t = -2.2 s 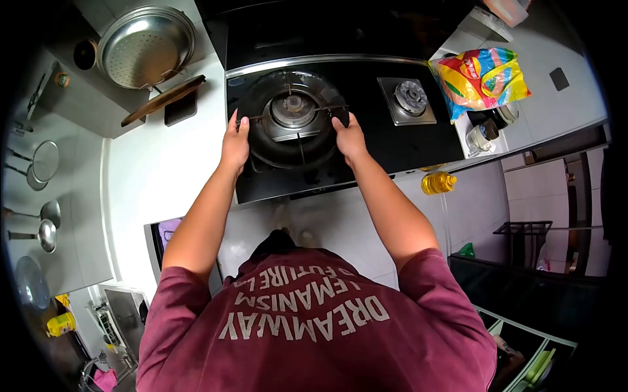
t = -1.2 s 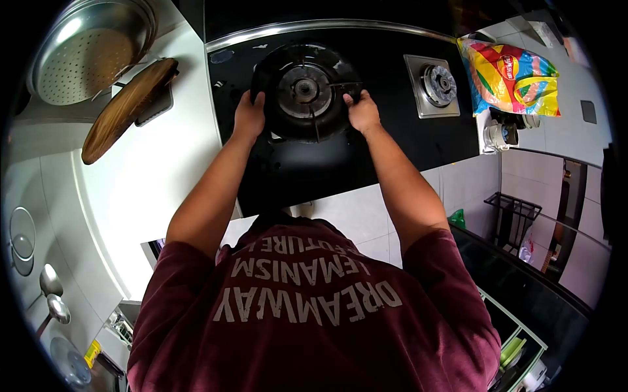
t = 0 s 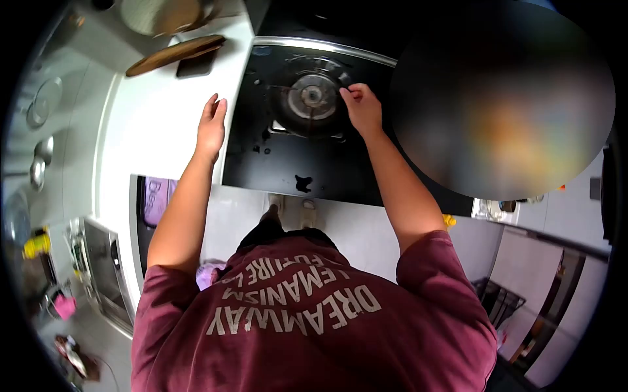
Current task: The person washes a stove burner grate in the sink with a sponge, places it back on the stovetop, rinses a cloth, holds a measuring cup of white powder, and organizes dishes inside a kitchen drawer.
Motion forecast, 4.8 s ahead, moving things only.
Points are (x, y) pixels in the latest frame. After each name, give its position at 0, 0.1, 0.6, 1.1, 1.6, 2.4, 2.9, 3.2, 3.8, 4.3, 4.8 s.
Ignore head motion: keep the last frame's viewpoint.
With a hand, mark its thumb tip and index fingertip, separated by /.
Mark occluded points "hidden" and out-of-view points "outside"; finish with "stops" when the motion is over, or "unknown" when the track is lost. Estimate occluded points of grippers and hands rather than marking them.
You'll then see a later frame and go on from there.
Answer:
black round burner grate: hidden hidden (121, 262) (121, 262) (121, 262) (117, 260) (98, 271) (93, 276) (93, 274) (92, 284) (103, 286)
left hand: (224, 100)/(217, 96) (194, 123)/(189, 117) (110, 280)/(107, 274) (118, 333)/(119, 328) (112, 296)/(115, 296) (99, 296)/(101, 293) (88, 286)/(86, 287) (89, 286)/(86, 286) (102, 293)/(108, 288) (101, 299)/(102, 294) (106, 297)/(109, 297)
right hand: (341, 91)/(350, 91) (302, 88)/(311, 87) (112, 232)/(110, 217) (109, 298)/(105, 290) (113, 255)/(113, 239) (116, 250)/(119, 245) (96, 258)/(101, 258) (92, 263)/(95, 265) (88, 266)/(92, 267) (90, 269)/(94, 269) (83, 285)/(90, 286)

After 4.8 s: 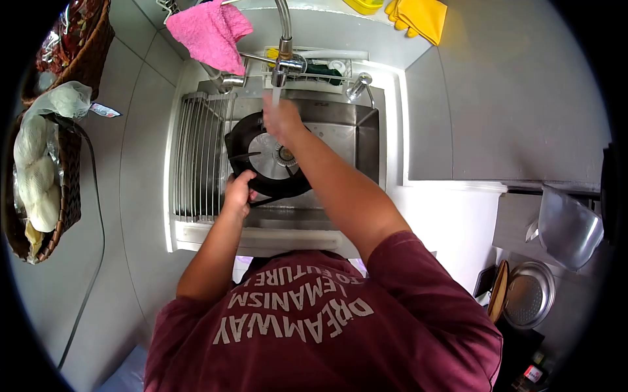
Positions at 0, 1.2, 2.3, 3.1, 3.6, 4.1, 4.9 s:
black round burner grate: (271, 156) (309, 160) (308, 157) (291, 160) (280, 157) stops
dark green scouring sponge: (322, 73) (364, 109) (357, 122) (250, 134) (256, 122) (304, 126) (284, 120)
left hand: (253, 172)/(250, 171) (285, 173)/(280, 171) (284, 170)/(280, 170) (266, 179)/(264, 178) (258, 176)/(254, 173) (253, 174)/(249, 167) (250, 174)/(249, 169)
right hand: (266, 95)/(263, 113) (381, 89)/(372, 96) (367, 106)/(362, 109) (260, 144)/(257, 137) (262, 131)/(262, 120) (316, 136)/(313, 133) (293, 131)/(290, 130)

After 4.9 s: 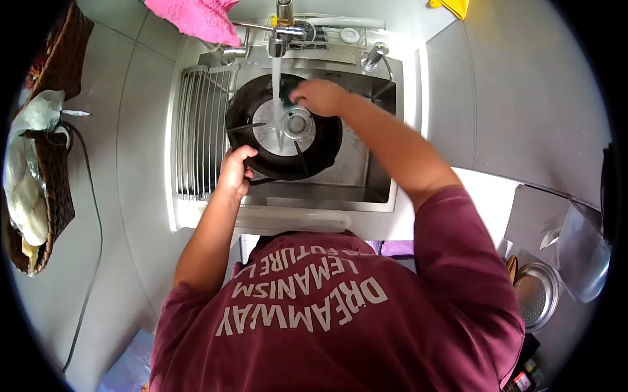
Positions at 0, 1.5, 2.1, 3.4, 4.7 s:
black round burner grate: (284, 127) (248, 110) (235, 117) (267, 129) (295, 130)
dark green scouring sponge: (290, 92) (289, 111) (266, 111) (295, 152) hidden
left hand: (252, 152)/(251, 146) (231, 143)/(222, 137) (224, 148)/(216, 142) (247, 112)/(258, 120) (294, 128)/(299, 142)
right hand: (301, 103)/(297, 102) (290, 113)/(286, 107) (280, 122)/(273, 116) (282, 136)/(274, 126) (279, 100)/(298, 102)

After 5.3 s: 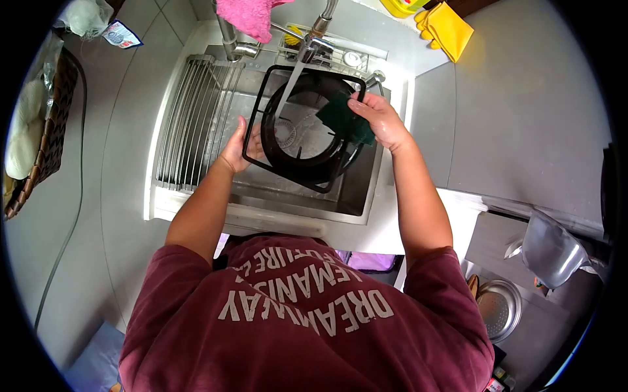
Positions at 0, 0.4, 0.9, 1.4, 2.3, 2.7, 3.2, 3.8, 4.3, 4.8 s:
black round burner grate: (304, 127) (298, 127) (295, 134) (281, 136) (272, 142) (260, 140) (243, 126) (265, 121) (261, 120) (266, 131)
dark green scouring sponge: (344, 120) (345, 130) (334, 123) (351, 98) hidden hidden (280, 129) (278, 138) (307, 123) (271, 93)
left hand: (242, 117)/(272, 124) (247, 112)/(264, 123) (244, 119)/(274, 129) (259, 113)/(280, 132) (245, 126)/(259, 138) (232, 126)/(255, 139) (213, 119)/(237, 123) (231, 112)/(252, 110) (223, 109)/(248, 106) (236, 117)/(261, 124)
right hand: (350, 102)/(344, 104) (347, 118)/(345, 121) (337, 114)/(338, 117) (343, 100)/(352, 96) (280, 71)/(288, 68) (274, 82)/(269, 80) (289, 113)/(290, 124) (269, 139)/(274, 121) (303, 121)/(304, 115) (263, 90)/(270, 84)

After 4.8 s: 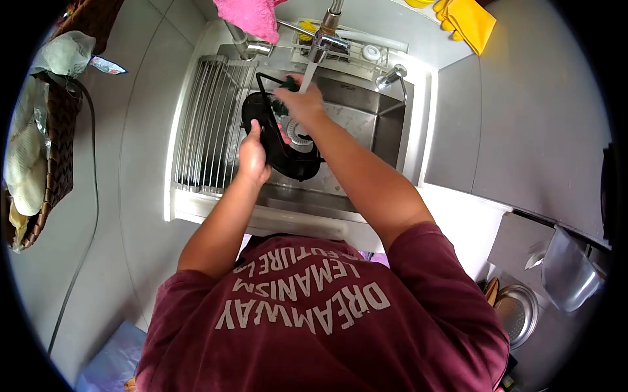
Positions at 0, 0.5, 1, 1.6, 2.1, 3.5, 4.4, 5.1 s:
black round burner grate: (283, 133) (302, 140) (299, 155) (280, 135) (305, 121) (304, 140) (288, 147) (304, 121)
dark green scouring sponge: (286, 93) (293, 113) (286, 113) (344, 118) (343, 71) (304, 119) (320, 111) (344, 66)
left hand: (251, 120)/(277, 125) (257, 121)/(292, 133) (263, 132)/(290, 148) (238, 129)/(268, 139) (243, 138)/(276, 145) (266, 119)/(277, 137) (249, 130)/(274, 146) (233, 136)/(273, 145)
right hand: (277, 91)/(284, 83) (288, 117)/(290, 97) (301, 128)/(281, 113) (352, 109)/(346, 115) (335, 68)/(337, 74) (304, 125)/(311, 108) (323, 114)/(328, 101) (339, 67)/(340, 74)

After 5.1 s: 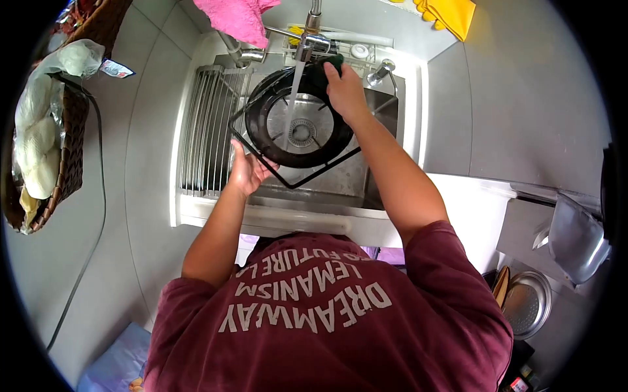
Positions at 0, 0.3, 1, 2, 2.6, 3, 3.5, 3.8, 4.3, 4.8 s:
black round burner grate: (298, 120) (316, 115) (291, 148) (289, 150) (266, 138) (265, 140) (277, 138) (283, 131) (300, 130) (319, 127)
dark green scouring sponge: (332, 65) (316, 62) (330, 94) (301, 126) (288, 97) (287, 89) (314, 91) (353, 57) stops
left hand: (233, 139)/(272, 146) (230, 112)/(264, 112) (262, 129)/(285, 143) (248, 136)/(275, 146) (228, 132)/(255, 136) (229, 133)/(256, 137) (241, 126)/(266, 132) (249, 118)/(273, 125) (274, 106)/(303, 118) (293, 135)/(325, 148)
right hand: (326, 65)/(329, 72) (307, 65)/(317, 72) (326, 100)/(333, 94) (295, 121)/(297, 111) (307, 90)/(298, 89) (271, 86)/(280, 83) (309, 85)/(314, 74) (374, 32)/(373, 40) (307, 103)/(304, 109) (350, 108)/(336, 111)

